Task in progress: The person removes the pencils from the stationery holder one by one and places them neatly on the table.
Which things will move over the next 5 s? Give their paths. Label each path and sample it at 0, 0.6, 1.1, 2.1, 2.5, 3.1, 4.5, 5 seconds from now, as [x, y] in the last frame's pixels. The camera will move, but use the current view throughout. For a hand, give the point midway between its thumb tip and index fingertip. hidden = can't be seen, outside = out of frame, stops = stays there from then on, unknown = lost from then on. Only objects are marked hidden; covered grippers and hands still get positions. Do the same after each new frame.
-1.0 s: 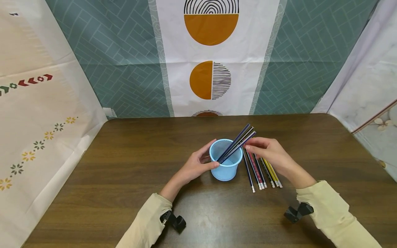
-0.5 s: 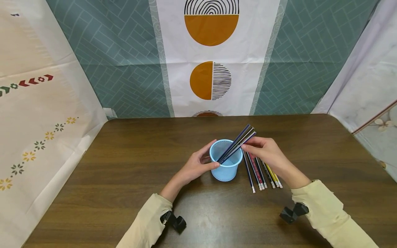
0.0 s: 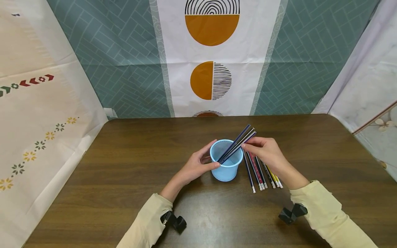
purple-blue pencil: [239, 147] [241, 147] [243, 146] [248, 142] [252, 139] [261, 132] [265, 143] [268, 144]
right hand: [241, 146] [243, 144] [245, 143] [250, 137] [255, 133] [266, 122] [264, 130] [264, 131]

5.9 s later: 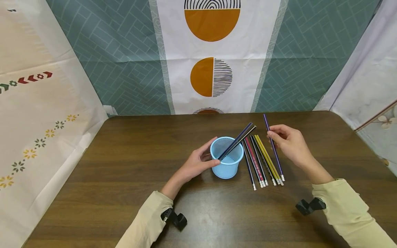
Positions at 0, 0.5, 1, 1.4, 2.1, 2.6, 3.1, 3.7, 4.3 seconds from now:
purple-blue pencil: [274, 148] [278, 151] [282, 152] [281, 153] [278, 157] [278, 158] stops
right hand: [266, 132] [268, 135] [270, 136] [270, 138] [267, 142] [266, 143] stops

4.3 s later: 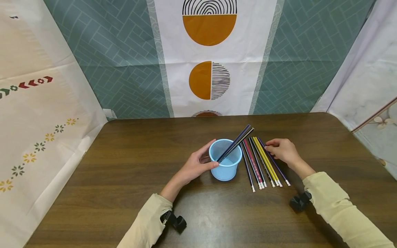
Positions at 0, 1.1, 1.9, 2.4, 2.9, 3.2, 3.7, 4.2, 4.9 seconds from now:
purple-blue pencil: [274, 161] [276, 168] stops
right hand: [264, 147] [260, 145] [246, 145] [241, 143] [237, 144] [236, 144] [235, 144] [237, 142] [240, 139]

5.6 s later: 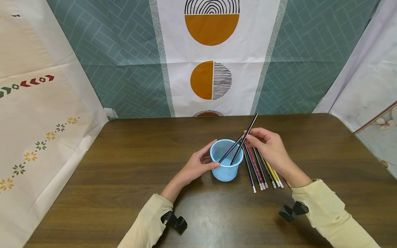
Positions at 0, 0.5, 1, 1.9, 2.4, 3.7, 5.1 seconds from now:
black pencil: [244, 140] [247, 138] [251, 135] [261, 127] [259, 134] [270, 141] [280, 151]
right hand: [244, 136] [245, 134] [251, 130] [261, 121] [259, 127] [265, 130] [273, 140]

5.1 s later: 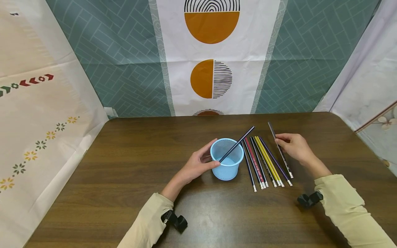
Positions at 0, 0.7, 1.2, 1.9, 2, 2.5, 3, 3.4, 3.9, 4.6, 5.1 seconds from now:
black pencil: [280, 150] [281, 156] [281, 157] [279, 158] [279, 158] [279, 159] stops
right hand: [274, 139] [274, 145] [272, 146] [270, 147] [270, 147] [270, 147] [271, 147] [271, 145] [264, 143] [248, 142] [240, 142]

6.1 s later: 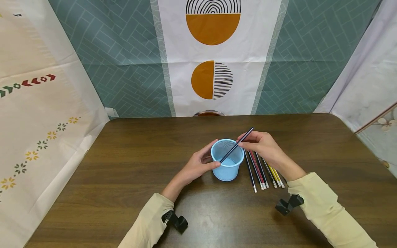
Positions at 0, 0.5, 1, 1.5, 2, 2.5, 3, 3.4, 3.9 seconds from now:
dark blue pencil: [237, 145] [239, 142] [240, 139] [250, 131] [264, 124] [267, 132] [267, 142] [272, 148] [276, 151]
right hand: [237, 142] [239, 138] [239, 133] [251, 123] [265, 115] [266, 121] [264, 131] [265, 136] [267, 137]

